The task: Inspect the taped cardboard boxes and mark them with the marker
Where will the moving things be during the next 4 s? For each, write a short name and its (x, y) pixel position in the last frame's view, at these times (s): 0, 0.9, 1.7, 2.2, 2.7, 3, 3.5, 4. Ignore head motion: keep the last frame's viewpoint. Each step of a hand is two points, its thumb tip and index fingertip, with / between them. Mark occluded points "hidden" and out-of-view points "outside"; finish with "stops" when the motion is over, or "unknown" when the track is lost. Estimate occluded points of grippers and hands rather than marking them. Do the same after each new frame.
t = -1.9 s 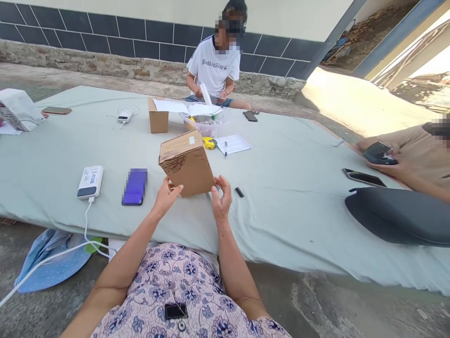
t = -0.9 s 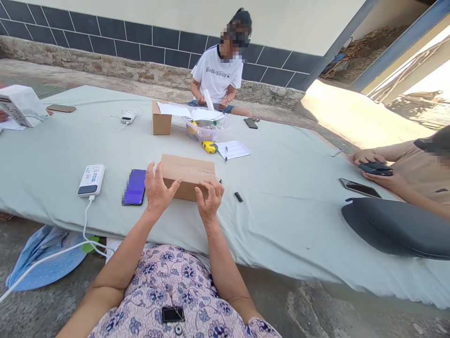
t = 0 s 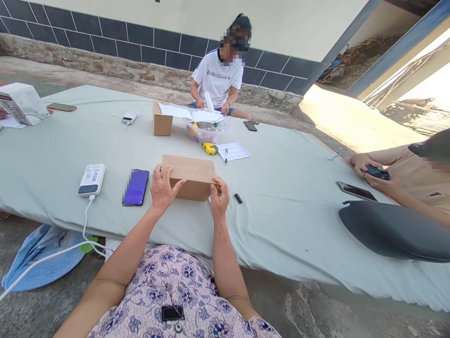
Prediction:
left hand: (184, 179)/(171, 168) (176, 166)/(179, 157) unknown
right hand: (213, 185)/(213, 179) (202, 194)/(218, 176) (216, 190)/(214, 185) (201, 191)/(203, 183) (197, 193)/(206, 182) (201, 183)/(207, 172) (199, 180)/(199, 175) (199, 181)/(199, 175)

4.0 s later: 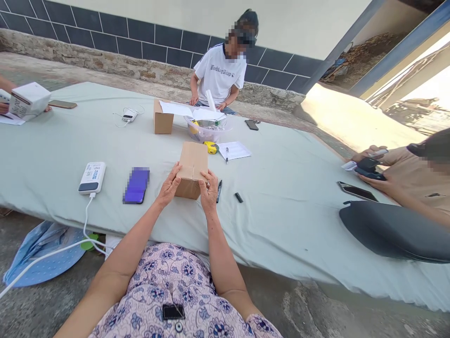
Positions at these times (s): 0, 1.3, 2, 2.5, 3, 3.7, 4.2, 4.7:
left hand: (181, 176)/(183, 165) (171, 192)/(177, 176) (171, 189)/(176, 176) (173, 182)/(175, 173) (186, 184)/(179, 173) (191, 187)/(177, 176) (192, 190)/(176, 170) (196, 195)/(177, 169)
right hand: (200, 179)/(199, 173) (201, 182)/(201, 174) (195, 193)/(197, 180) (200, 186)/(202, 182) (199, 188)/(210, 184) (206, 189)/(209, 183) (206, 191)/(215, 180) (213, 187)/(226, 171)

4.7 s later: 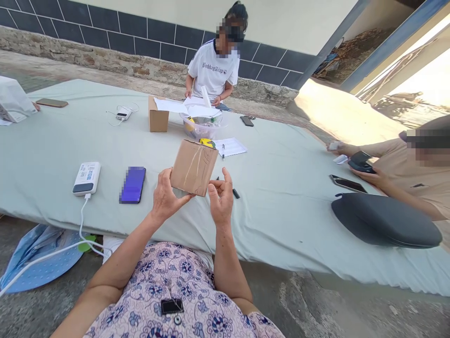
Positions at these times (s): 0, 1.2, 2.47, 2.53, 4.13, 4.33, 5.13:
taped brown cardboard box with black scribbles: (193, 168) (187, 165) (176, 173) (176, 172) (186, 176) stops
left hand: (193, 194)/(173, 168) (184, 187)/(175, 168) (169, 175)/(163, 166) (164, 173)/(158, 166) unknown
right hand: (209, 185)/(222, 168) (217, 156)/(212, 146) (189, 187)/(193, 176) (189, 187)/(193, 177) (179, 191)/(183, 187) (179, 191)/(183, 188) (210, 190)/(208, 181)

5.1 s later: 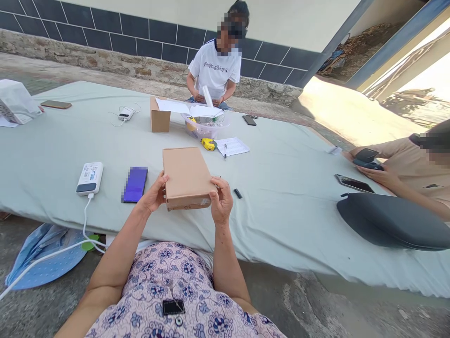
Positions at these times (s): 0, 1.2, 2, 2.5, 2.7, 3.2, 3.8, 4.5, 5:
taped brown cardboard box with black scribbles: (188, 178) (188, 187) (182, 183) (182, 178) (184, 178) (186, 176) (188, 166) (183, 171) (184, 174)
left hand: (168, 174)/(173, 172) (174, 177)/(174, 166) (155, 168)/(164, 164) (150, 165)/(163, 165) (150, 166)/(165, 167) (148, 167)/(168, 167) (149, 186)/(174, 174) (163, 179)/(170, 172) (160, 178)/(170, 172)
right hand: (211, 190)/(209, 181) (214, 188)/(211, 183) (201, 194)/(203, 179) (196, 197)/(198, 183) (198, 197)/(201, 184) (215, 189)/(222, 178) (232, 184)/(228, 181) (223, 188)/(221, 182) (223, 200)/(222, 177)

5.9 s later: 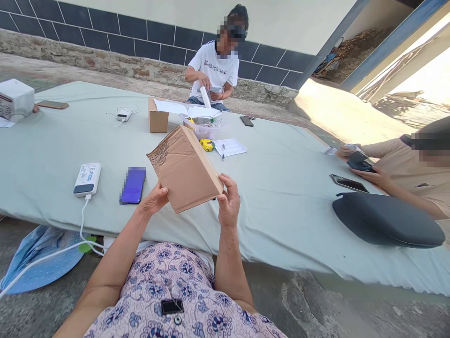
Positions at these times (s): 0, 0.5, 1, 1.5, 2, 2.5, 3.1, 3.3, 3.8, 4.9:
taped brown cardboard box with black scribbles: (184, 169) (183, 169) (186, 173) (186, 174) (189, 179) (190, 176) (189, 175) (188, 175) (186, 174) (191, 187)
left hand: (167, 189)/(174, 172) (166, 185)/(174, 175) (160, 177)/(173, 176) (159, 174)/(176, 176) (158, 171)/(178, 174) unknown
right hand: (221, 194)/(217, 178) (217, 189)/(216, 180) (218, 187)/(216, 184) (204, 192)/(217, 174) (192, 201)/(220, 173) (209, 189)/(216, 178) (202, 193)/(212, 186) (197, 194)/(210, 188) (207, 191)/(208, 185) (224, 191)/(221, 185)

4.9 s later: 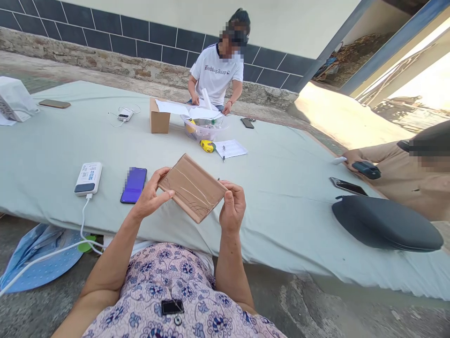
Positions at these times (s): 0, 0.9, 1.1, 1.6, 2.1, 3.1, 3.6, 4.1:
taped brown cardboard box with black scribbles: (192, 188) (184, 200) (187, 201) (193, 205) (186, 197) (185, 188) (190, 184) (189, 190)
left hand: (173, 190)/(172, 169) (170, 182)/(162, 176) (166, 181)/(166, 179) (194, 199)/(177, 191) (176, 183)/(166, 172) (193, 207)/(175, 173) (187, 209)/(178, 176) (173, 203)/(170, 175)
right hand: (226, 191)/(222, 186) (213, 196)/(207, 193) (219, 194)/(211, 191) (207, 198)/(213, 199) (210, 196)/(204, 192) (190, 196)/(191, 192) (194, 198)/(198, 188) (227, 186)/(222, 183)

